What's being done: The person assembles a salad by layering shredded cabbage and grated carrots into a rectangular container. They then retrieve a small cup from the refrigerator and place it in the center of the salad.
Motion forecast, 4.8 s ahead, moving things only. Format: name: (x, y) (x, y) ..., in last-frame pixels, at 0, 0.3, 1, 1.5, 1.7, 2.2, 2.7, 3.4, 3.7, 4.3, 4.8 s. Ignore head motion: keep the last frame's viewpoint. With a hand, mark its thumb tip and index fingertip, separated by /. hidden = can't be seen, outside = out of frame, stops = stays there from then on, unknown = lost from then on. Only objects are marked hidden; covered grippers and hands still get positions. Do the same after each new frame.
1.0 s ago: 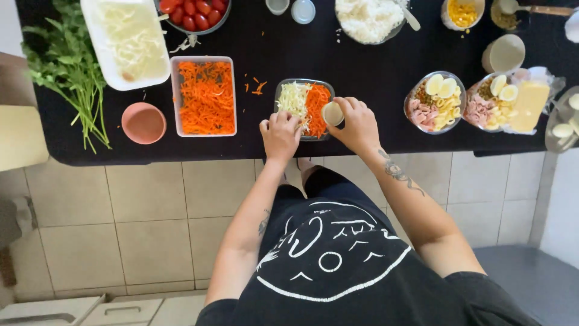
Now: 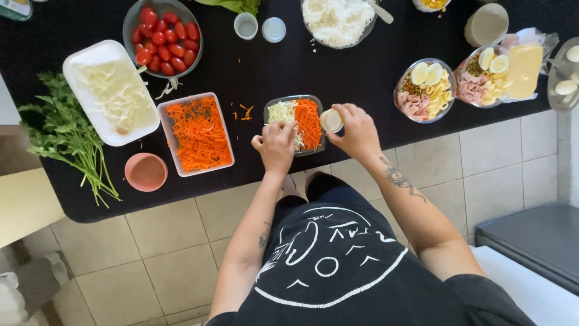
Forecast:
small round cup with beige contents: (331, 120) (307, 124) hidden hidden hidden hidden (294, 125) (293, 127) (295, 126) (293, 127) (298, 128)
left hand: (294, 132)/(294, 125) (291, 135)/(292, 132) (271, 132)/(267, 120) (275, 133)/(276, 118) (277, 139)/(276, 118) (283, 136)/(281, 124) (289, 136)/(286, 121) (289, 136)/(286, 122) (289, 137)/(286, 119) (289, 137)/(288, 121) (276, 157)/(264, 133)
right hand: (331, 135)/(333, 106) (306, 136)/(305, 110) (299, 133)/(291, 117) (294, 126)/(290, 116) (294, 126)/(289, 117) (293, 126)/(290, 117) (303, 137)/(296, 112) (301, 137)/(295, 115) (305, 138)/(297, 112) (304, 137)/(298, 116) (329, 145)/(334, 133)

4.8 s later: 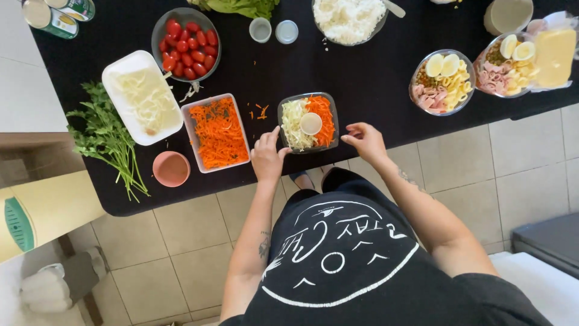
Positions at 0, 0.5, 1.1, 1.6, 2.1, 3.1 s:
left hand: (290, 152)/(278, 128) (301, 155)/(285, 133) (303, 151)/(297, 148) (276, 163)/(271, 156) (269, 122)/(260, 109) (324, 98)/(322, 106)
right hand: (342, 139)/(347, 128) (326, 146)/(336, 141) (329, 139)/(339, 135) (357, 150)/(358, 128) (377, 169)/(377, 157) (386, 171)/(386, 167)

